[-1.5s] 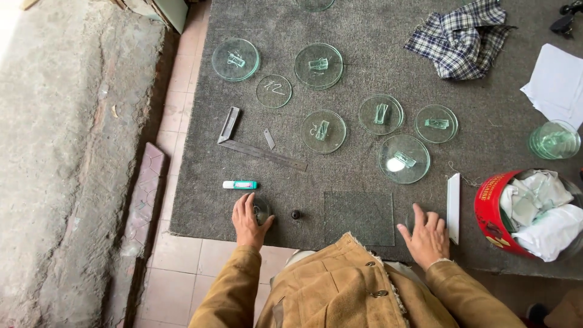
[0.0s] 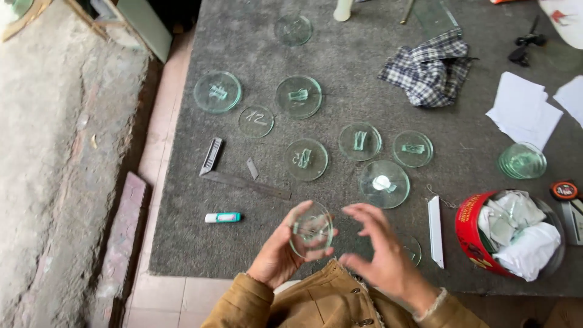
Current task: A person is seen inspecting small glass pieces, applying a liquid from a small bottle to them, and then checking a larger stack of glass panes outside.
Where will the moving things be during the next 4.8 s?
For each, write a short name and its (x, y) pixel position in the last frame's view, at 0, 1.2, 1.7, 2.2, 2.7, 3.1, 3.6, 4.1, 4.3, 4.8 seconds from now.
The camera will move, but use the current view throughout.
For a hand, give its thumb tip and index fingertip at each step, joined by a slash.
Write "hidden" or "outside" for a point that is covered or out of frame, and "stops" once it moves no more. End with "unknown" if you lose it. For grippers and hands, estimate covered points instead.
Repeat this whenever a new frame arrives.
round glass lid with handle, initially marked 10: (312, 231) (392, 237) (381, 251) (369, 254) (400, 255) (422, 253) (432, 252) (429, 249) (429, 248) (426, 243)
small round glass lid with handle and white number: hidden (344, 244) (354, 245) (369, 259) (359, 263) (354, 260) (355, 254) (360, 253) (363, 255) (366, 259)
left hand: (287, 230)/(311, 204) (340, 237)/(346, 236) (345, 240)/(350, 237) (364, 257)/(367, 239) (350, 256)/(353, 243) (341, 252)/(348, 238) (343, 252)/(343, 238) (350, 256)/(348, 234) (351, 256)/(353, 233) (355, 259)/(359, 234)
right hand: (340, 257)/(345, 211) (426, 226)/(382, 216) (412, 232)/(382, 229) (400, 241)/(372, 230) (422, 241)/(386, 232) (437, 252)/(417, 233) (445, 245)/(439, 239) (445, 244)/(439, 237) stops

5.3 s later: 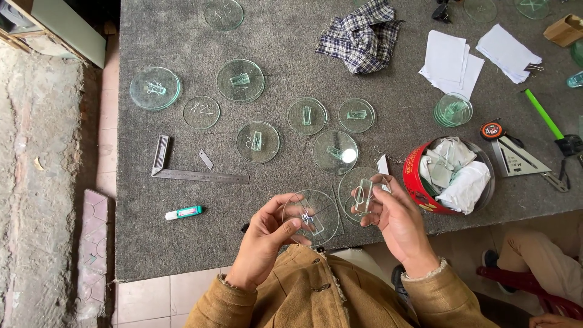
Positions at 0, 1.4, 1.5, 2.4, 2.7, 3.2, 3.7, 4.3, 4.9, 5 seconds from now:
round glass lid with handle, initially marked 10: (363, 195) (357, 203) (358, 204) (361, 260) (356, 252) (358, 259) (349, 214) (321, 223) stops
small round glass lid with handle and white number: (311, 218) (311, 221) (310, 220) (316, 215) (319, 202) (292, 206) (320, 216) (318, 222) stops
left hand: (300, 221)/(302, 198) (300, 223)/(306, 200) (299, 223)/(300, 202) (297, 216)/(296, 217) (308, 216)/(312, 195) (277, 206)/(288, 199) (303, 215)/(314, 203) (288, 206)/(323, 204) (306, 217)/(318, 205) (308, 217)/(319, 207)
right hand: (375, 189)/(372, 184) (367, 191)/(361, 188) (367, 191)/(361, 188) (336, 218)/(316, 232) (338, 208)/(317, 213) (379, 230)/(339, 232) (341, 252)/(356, 193) (319, 253)/(321, 202) (326, 253)/(334, 195) (328, 253)/(336, 194)

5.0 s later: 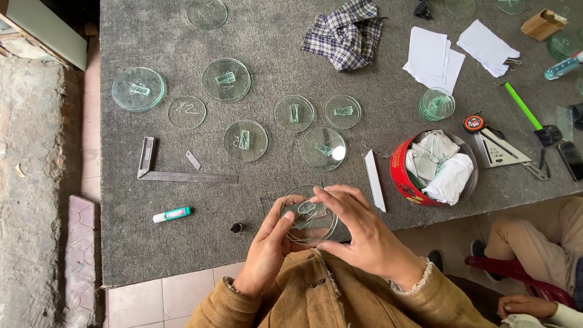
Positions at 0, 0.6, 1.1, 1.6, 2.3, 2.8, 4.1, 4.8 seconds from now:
round glass lid with handle, initially marked 10: (308, 214) (308, 213) (303, 211) (294, 212) (297, 210) (272, 215) (118, 258) (148, 232)
small round glass lid with handle and white number: (305, 220) (306, 218) (302, 213) (294, 213) (294, 212) (293, 211) (293, 211) hidden
small metal scraper blade: (193, 159) (193, 159) (193, 159) (193, 159) (193, 159) (193, 159) (185, 159) (158, 198)
left hand: (293, 213)/(305, 202) (293, 213)/(303, 204) (290, 211)/(294, 201) (284, 215)/(280, 211) (283, 210)/(281, 204) (247, 200)/(272, 195) (63, 269)/(111, 226) (105, 239)/(132, 204)
right hand: (314, 248)/(320, 189) (332, 210)/(324, 191) (317, 209)/(314, 199) (306, 208)/(304, 200) (310, 208)/(301, 211) (283, 228)/(273, 217) (194, 160)/(190, 155) (174, 201)/(178, 201)

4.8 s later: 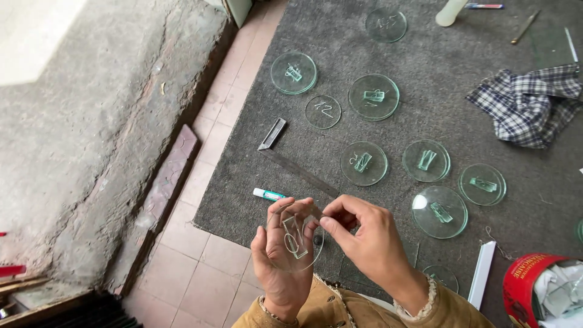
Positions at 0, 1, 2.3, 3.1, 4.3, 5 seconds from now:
round glass lid with handle, initially marked 10: (294, 239) (317, 258) (321, 259) (323, 255) (331, 268) (359, 271)
small metal scraper blade: (316, 213) (322, 247) (332, 233) (334, 242) hidden (513, 213)
left hand: (261, 227)/(289, 204) (286, 237)/(321, 218) (291, 235)/(327, 222) (295, 231)/(328, 217) (281, 236)/(332, 214) (315, 243)/(360, 227)
right hand: (323, 219)/(325, 220) (320, 261)/(325, 267) (333, 243)/(339, 246) (338, 248)/(344, 249) (470, 236)/(474, 222) (522, 224)/(524, 207)

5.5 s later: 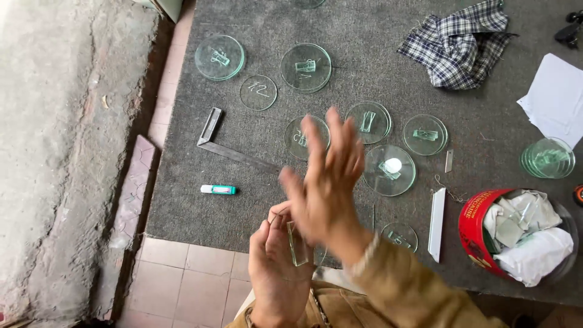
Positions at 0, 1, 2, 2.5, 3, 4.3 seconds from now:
round glass lid with handle, initially marked 10: (295, 242) (192, 269) hidden hidden hidden (208, 275)
small dark glue bottle with white label: hidden (274, 224) (274, 224) (272, 225) (270, 225) (245, 278)
small black bottle cap: hidden (272, 223) (274, 221) (272, 220) (289, 205) hidden
left hand: (268, 223)/(290, 207) (161, 246)/(187, 232) (276, 246)/(285, 229) (278, 248)/(284, 227) (275, 248)/(279, 228) (170, 245)/(209, 230)
right hand: (288, 170)/(308, 120) (274, 235)/(270, 210) (273, 229)/(272, 220) (272, 225)/(272, 222) (295, 212)/(284, 200) (246, 289)/(248, 269)

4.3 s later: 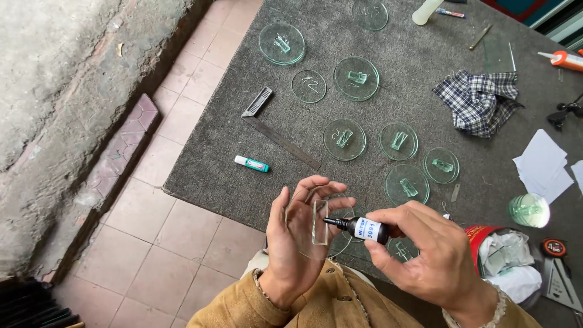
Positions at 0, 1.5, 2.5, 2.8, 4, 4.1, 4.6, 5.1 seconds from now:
round glass lid with handle, initially marked 10: (319, 222) (323, 220) (324, 222) (324, 222) (213, 255) (213, 252) (216, 240) (217, 244)
small dark glue bottle with white label: (366, 229) (366, 227) (368, 230) (381, 227) (290, 198) (289, 199) stops
left hand: (287, 187)/(325, 182) (293, 185)/(330, 182) (294, 187)/(329, 183) (292, 187)/(330, 184) (170, 234)/(201, 214) (170, 231)/(202, 210) (174, 220)/(204, 201) (182, 215)/(215, 196)
right hand: (367, 238)/(371, 221) (370, 230)/(371, 223) (369, 233)/(373, 226) (383, 233)/(382, 219) (288, 206)/(285, 195) (292, 208)/(285, 191) (298, 202)/(297, 188) (288, 214)/(288, 185)

